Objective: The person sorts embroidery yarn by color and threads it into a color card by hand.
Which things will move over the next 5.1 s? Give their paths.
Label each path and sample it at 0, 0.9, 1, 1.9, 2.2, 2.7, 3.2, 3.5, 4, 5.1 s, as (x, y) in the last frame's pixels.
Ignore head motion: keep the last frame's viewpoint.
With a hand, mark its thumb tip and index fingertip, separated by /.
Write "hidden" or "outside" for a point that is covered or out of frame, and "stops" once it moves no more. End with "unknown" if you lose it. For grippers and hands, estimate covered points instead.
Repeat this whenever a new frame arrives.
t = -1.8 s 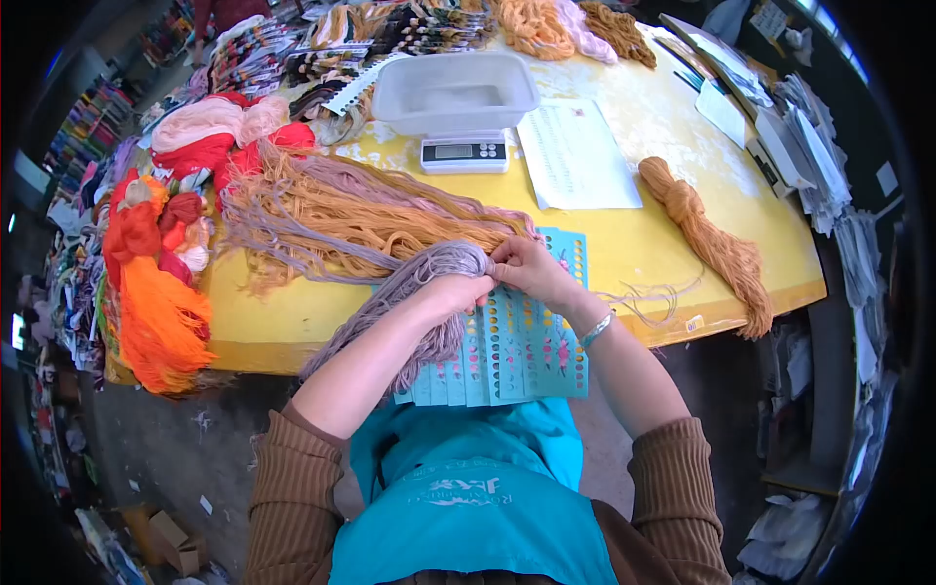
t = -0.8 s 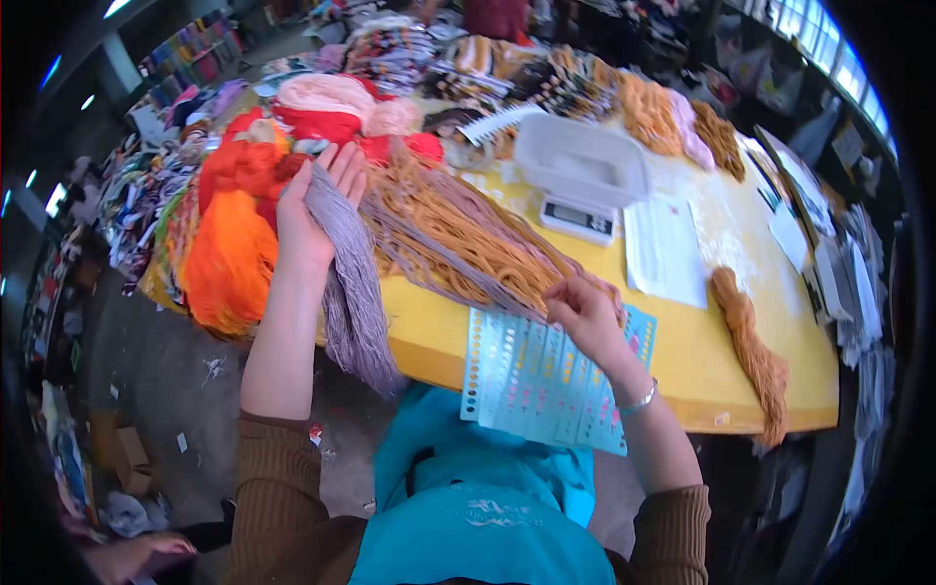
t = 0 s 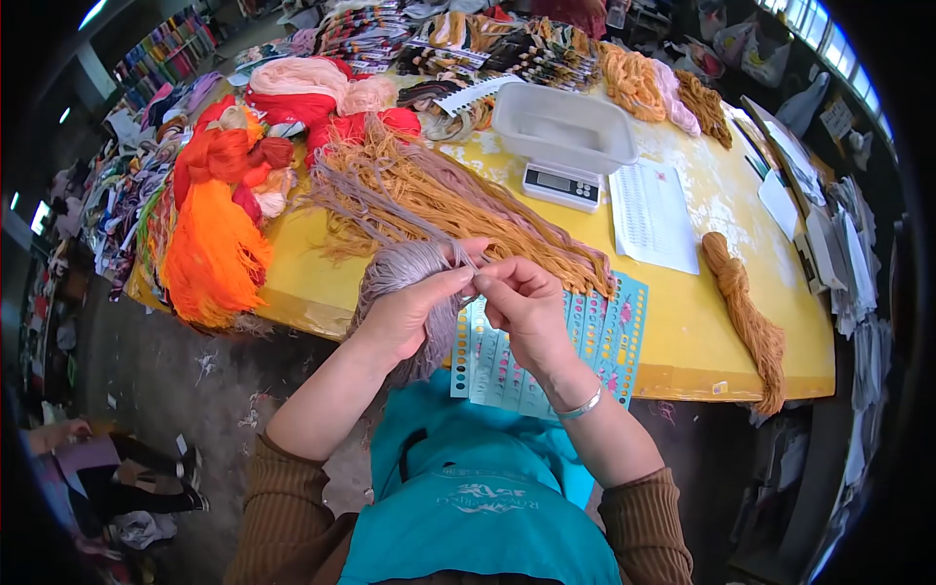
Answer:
lavender yarn skein: (405, 285) (416, 285) (417, 285) (338, 309) (284, 313) (504, 295) (497, 294) (497, 295) (493, 296) (506, 297)
fanned stack of teal color cards: (553, 348) (553, 348) (553, 348) (553, 348) (553, 348) (553, 348) (560, 362) stops
left hand: (461, 268)/(482, 250) (479, 276)/(489, 243) (478, 276)/(489, 244) (245, 214)/(245, 211) (188, 211)/(216, 181) (587, 305)/(585, 303) (571, 286)/(573, 298) (578, 299)/(579, 301) (571, 297)/(568, 316) (581, 300)/(571, 315)
right hand: (485, 278)/(483, 279) (496, 281)/(496, 284) (497, 281)/(497, 284) (692, 239)/(694, 256) (848, 302)/(849, 296) (599, 322)/(596, 287) (598, 300)/(598, 298) (593, 303)/(595, 300) (585, 302)/(585, 304) (582, 292)/(589, 297)

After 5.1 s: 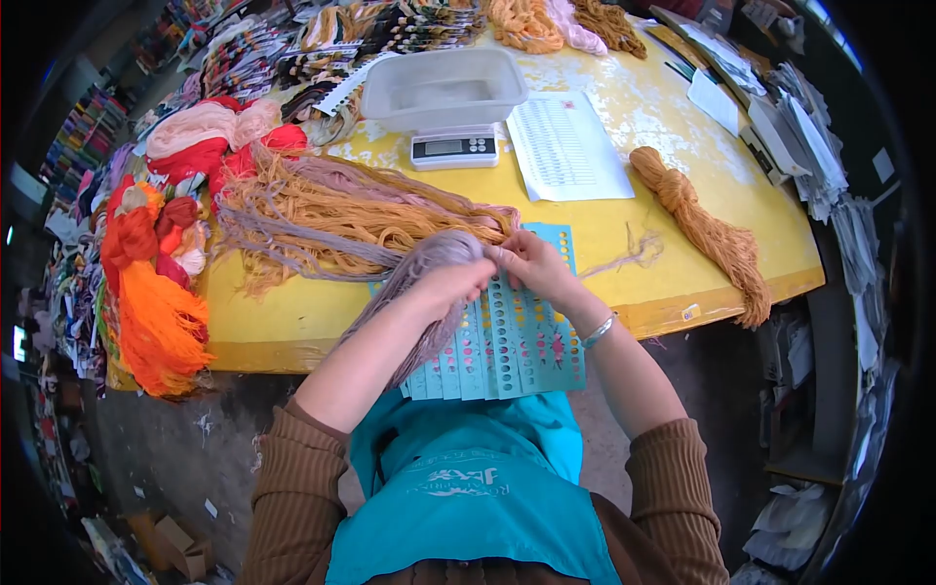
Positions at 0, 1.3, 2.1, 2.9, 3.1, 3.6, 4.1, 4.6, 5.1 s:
lavender yarn skein: (414, 285) (366, 312) (370, 310) (251, 350) (233, 365) (404, 289) (399, 289) (412, 288) (408, 288)
left hand: (495, 265)/(489, 283) (396, 269)/(440, 252) (400, 269)/(439, 252) (140, 282)/(144, 281) (136, 282)/(145, 250) (500, 276)/(498, 282) (484, 256)/(493, 268) (503, 264)/(508, 268) (490, 266)/(489, 284)
right hand: (492, 256)/(505, 259) (412, 282)/(417, 287) (436, 273)/(442, 274) (760, 193)/(758, 202) (810, 197)/(811, 185) (511, 300)/(499, 248) (524, 261)/(527, 261) (523, 262)/(525, 262) (513, 267)/(519, 265)

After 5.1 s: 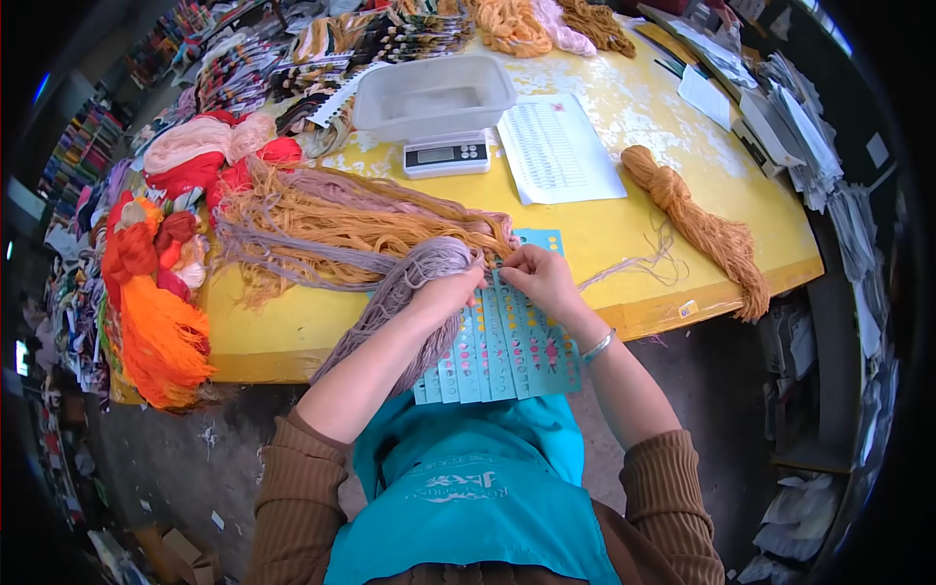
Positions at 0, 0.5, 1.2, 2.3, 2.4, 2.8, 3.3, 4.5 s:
lavender yarn skein: (404, 295) (415, 295) (288, 333) (353, 317) (353, 318) (354, 316) (346, 310) (280, 342)
left hand: (483, 271)/(483, 289) (510, 277)/(506, 295) (234, 221)/(239, 226) (386, 281)/(432, 263) (388, 279)/(427, 263) (396, 281)/(426, 259) (410, 286)/(421, 254) (183, 278)/(182, 271)
right hand: (506, 271)/(512, 269) (501, 260)/(505, 259) (505, 266)/(511, 257) (433, 291)/(436, 292) (436, 293)/(439, 293) (428, 295)/(426, 292) (433, 291)/(427, 293) (558, 226)/(551, 232)

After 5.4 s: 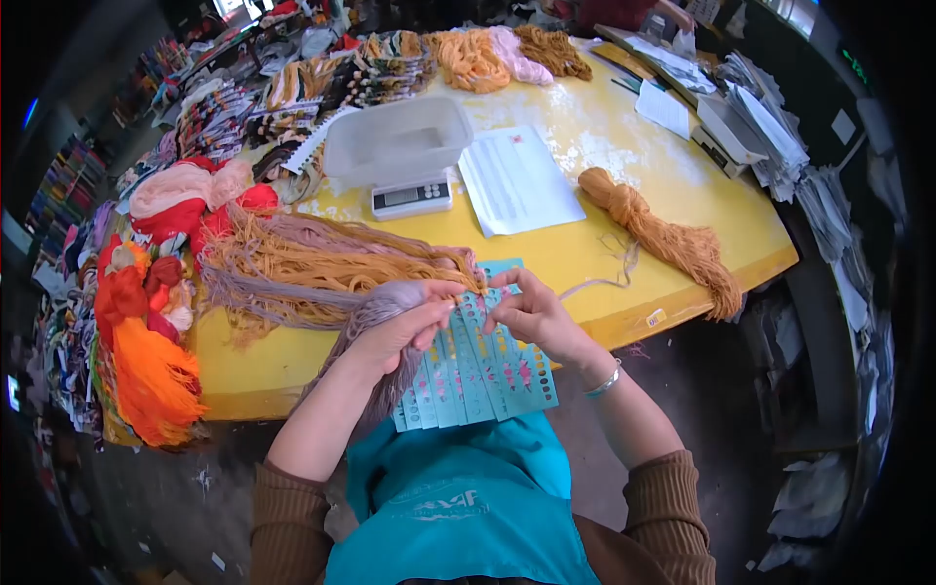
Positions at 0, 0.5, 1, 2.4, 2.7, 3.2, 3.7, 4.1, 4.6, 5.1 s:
lavender yarn skein: (373, 329) (395, 328) (393, 330) (400, 325) (399, 336) (342, 356) (238, 374) (215, 453) (276, 504) (234, 514)
fanned stack of teal color cards: (471, 366) (471, 366) (472, 365) (472, 372) (465, 366) (461, 359) (451, 359) stops
left hand: (449, 301)/(461, 297) (477, 299)/(476, 308) (471, 301)/(480, 303) (484, 317)/(484, 325) (486, 311)/(486, 319) (344, 261)/(329, 274) (209, 296)/(199, 268) (180, 432)/(147, 382) (296, 490)/(296, 484) (245, 473)/(227, 435)
right hand: (496, 312)/(493, 285) (484, 313)/(483, 302) (506, 292)/(508, 295) (471, 308)/(489, 301) (479, 295)/(485, 295) (483, 300)/(494, 289) (464, 295)/(478, 273) (290, 486)/(276, 474) (282, 495)/(266, 487) (292, 466)/(277, 450)

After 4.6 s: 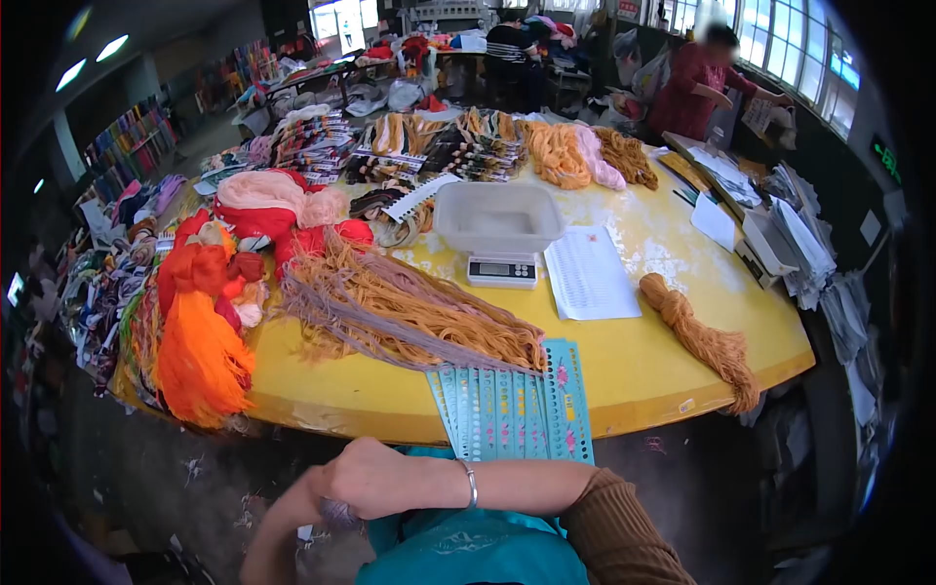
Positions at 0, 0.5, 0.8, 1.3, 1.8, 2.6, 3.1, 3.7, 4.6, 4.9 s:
lavender yarn skein: (336, 509) (290, 509) (293, 491) (335, 488) (344, 481) (342, 496) (357, 447) (737, 360) (687, 338) (689, 334)
left hand: (355, 500)/(356, 496) (336, 470)/(326, 431) (309, 488)/(296, 466) (363, 509)/(373, 483) (361, 506)/(359, 490) (340, 498)/(339, 492) (300, 425)/(286, 317) (648, 498)/(653, 474) (555, 507)/(598, 489) (523, 448)/(543, 432)
right hand: (354, 500)/(340, 489) (356, 478)/(346, 461) (335, 475)/(330, 465) (358, 468)/(343, 443) (346, 460)/(349, 451) (341, 506)/(323, 457) (363, 502)/(326, 461) (767, 306)/(755, 305) (679, 337)/(704, 313) (679, 337)/(704, 313)

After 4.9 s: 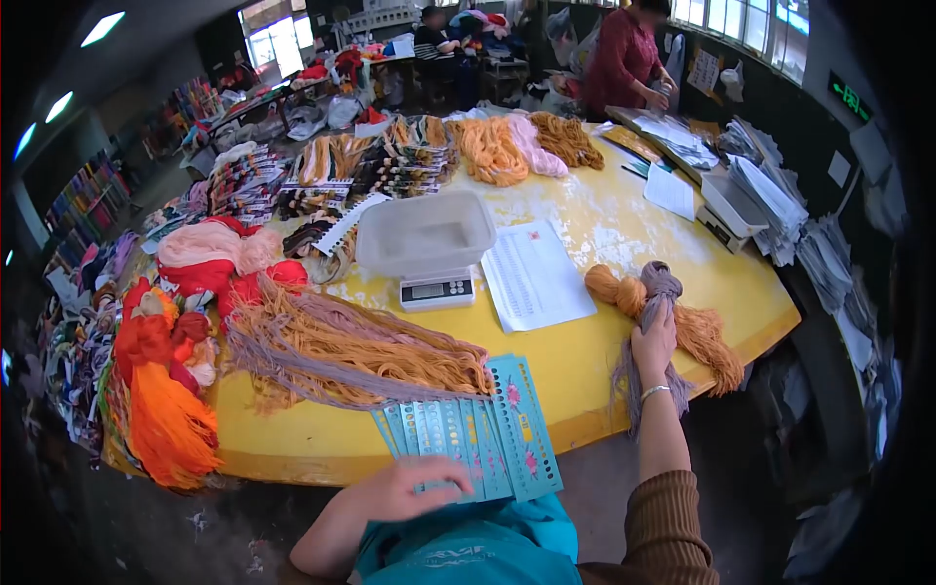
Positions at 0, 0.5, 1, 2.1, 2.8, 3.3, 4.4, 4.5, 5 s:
left hand: (456, 496)/(477, 477) (356, 416)/(363, 421) (361, 417)/(366, 423) outside outside outside (276, 564)/(271, 541) (287, 477)/(285, 444) (123, 318)/(115, 322)

